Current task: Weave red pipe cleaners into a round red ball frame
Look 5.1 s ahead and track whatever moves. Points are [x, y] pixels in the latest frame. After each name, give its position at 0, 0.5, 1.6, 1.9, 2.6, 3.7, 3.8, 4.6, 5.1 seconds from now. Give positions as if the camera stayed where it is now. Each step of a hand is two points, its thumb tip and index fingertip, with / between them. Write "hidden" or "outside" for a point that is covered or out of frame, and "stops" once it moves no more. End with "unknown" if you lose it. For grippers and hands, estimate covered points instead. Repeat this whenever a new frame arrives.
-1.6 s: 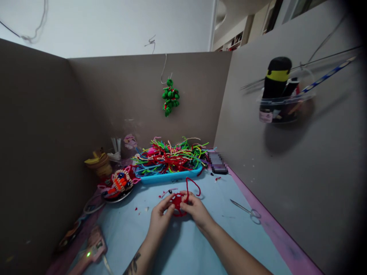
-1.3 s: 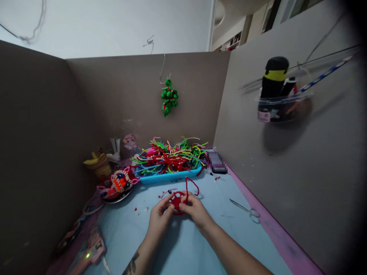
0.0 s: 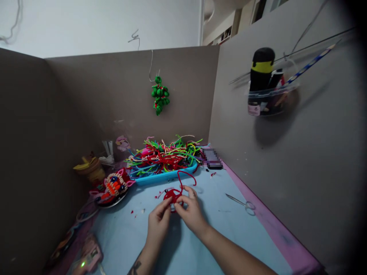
red pipe cleaner ball frame: [173, 199] [171, 197] [169, 198] [167, 199] [175, 207] [174, 206] [174, 206] [174, 202] [174, 201]
right hand: [178, 203]/[176, 206] [175, 204]/[173, 203] [175, 201]/[176, 202] [189, 190]/[190, 194] [190, 187]/[187, 188] [179, 218]/[177, 211] [178, 216]/[178, 212] [175, 208]/[172, 200] [174, 211]/[174, 202]

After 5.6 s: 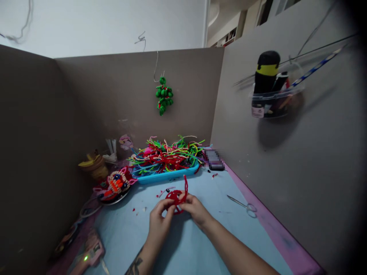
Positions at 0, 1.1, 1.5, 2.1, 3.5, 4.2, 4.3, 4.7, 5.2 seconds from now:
red pipe cleaner ball frame: [175, 201] [177, 202] [175, 202] [174, 202] [177, 203] [174, 202] [172, 200] [168, 198] [170, 200]
left hand: [173, 206]/[174, 203] [173, 206]/[175, 204] [173, 205]/[173, 202] [171, 203]/[170, 199] [174, 205]/[174, 203] [172, 203]/[171, 201] [170, 202]/[169, 199] [166, 200]/[165, 197] [168, 200]/[166, 198]
right hand: [177, 204]/[178, 201] [176, 213]/[172, 200] [177, 203]/[179, 200] [184, 192]/[180, 200] [176, 202]/[178, 195] [180, 200]/[186, 202] [179, 203]/[184, 205] [172, 242]/[180, 238] [190, 199]/[186, 210]

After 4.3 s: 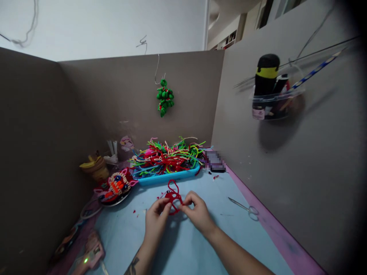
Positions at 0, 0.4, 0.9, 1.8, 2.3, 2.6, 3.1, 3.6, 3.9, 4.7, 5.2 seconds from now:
red pipe cleaner ball frame: [173, 202] [169, 199] [171, 202] [175, 207] [176, 207] [176, 206] [175, 207] [169, 203] [165, 202] [173, 207] [174, 204]
left hand: [171, 204]/[170, 201] [167, 201]/[166, 199] [169, 202]/[167, 199] [174, 205]/[170, 201] [175, 205]/[172, 200] [175, 205]/[171, 200] [176, 206]/[172, 201] [168, 200]/[164, 197] [166, 201]/[163, 197] [173, 204]/[169, 201] [173, 209]/[172, 203]
right hand: [180, 205]/[185, 207] [172, 244]/[181, 240] [191, 201]/[187, 212] [181, 203]/[178, 205] [181, 202]/[178, 204] [179, 205]/[177, 203] [180, 205]/[177, 207] [176, 210]/[171, 210] [184, 204]/[182, 207] [178, 207]/[174, 204] [176, 205]/[178, 207]

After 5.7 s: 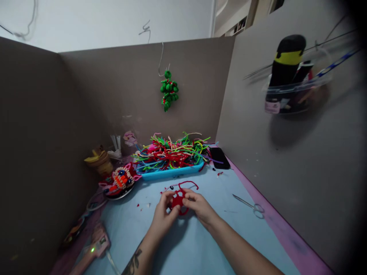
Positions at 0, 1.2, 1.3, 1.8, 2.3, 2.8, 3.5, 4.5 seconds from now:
left hand: [178, 205]/[175, 195] [173, 197]/[170, 193] [174, 197]/[170, 191] [173, 196]/[171, 190] [177, 201]/[177, 199] [176, 197]/[173, 197] [176, 201]/[176, 198] [174, 198]/[172, 193]

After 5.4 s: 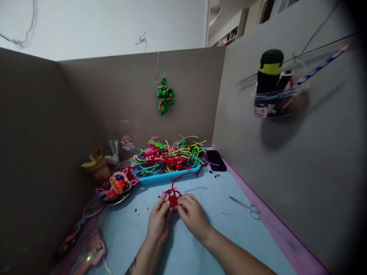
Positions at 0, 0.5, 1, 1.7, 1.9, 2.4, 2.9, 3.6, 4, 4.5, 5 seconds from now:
red pipe cleaner ball frame: [173, 200] [174, 201] [174, 202] [173, 202] [173, 202] [172, 200] [175, 198] [178, 207] [176, 204] [177, 203] [179, 208]
left hand: [170, 202]/[167, 194] [171, 201]/[168, 196] [172, 201]/[169, 195] [173, 202]/[170, 196] [173, 202]/[170, 197] [174, 204]/[170, 199] [178, 206]/[173, 194] [173, 203]/[175, 213] stops
right hand: [180, 205]/[176, 210] [181, 205]/[176, 208] [180, 207]/[176, 211] [180, 208]/[178, 211] [180, 208]/[178, 211] [180, 208]/[178, 211] [180, 202]/[182, 206] [182, 204]/[183, 207] [181, 205]/[182, 208] [183, 201]/[183, 201] [179, 201]/[181, 206]

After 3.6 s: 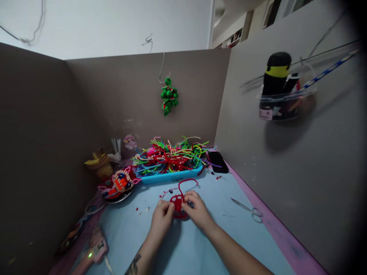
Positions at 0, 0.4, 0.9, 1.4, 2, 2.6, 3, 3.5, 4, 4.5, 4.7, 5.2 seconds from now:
red pipe cleaner ball frame: [179, 207] [178, 204] [178, 203] [181, 208] [178, 202] [177, 204] [174, 203] [173, 202] [176, 205] stops
left hand: [175, 203]/[176, 212] [174, 203]/[175, 212] [174, 203]/[176, 211] [175, 203]/[177, 210] [178, 205]/[170, 192] [178, 205]/[170, 194] [180, 206]/[172, 194] [177, 203]/[171, 193] [180, 207]/[175, 196] stops
right hand: [184, 204]/[185, 207] [183, 205]/[184, 208] [185, 201]/[184, 202] [181, 201]/[183, 206] [182, 198]/[183, 204] [180, 201]/[182, 206] [179, 202]/[180, 206] [194, 193]/[193, 187] [186, 199]/[187, 202] [182, 205]/[183, 209] [181, 216]/[178, 209] [177, 212]/[180, 209]

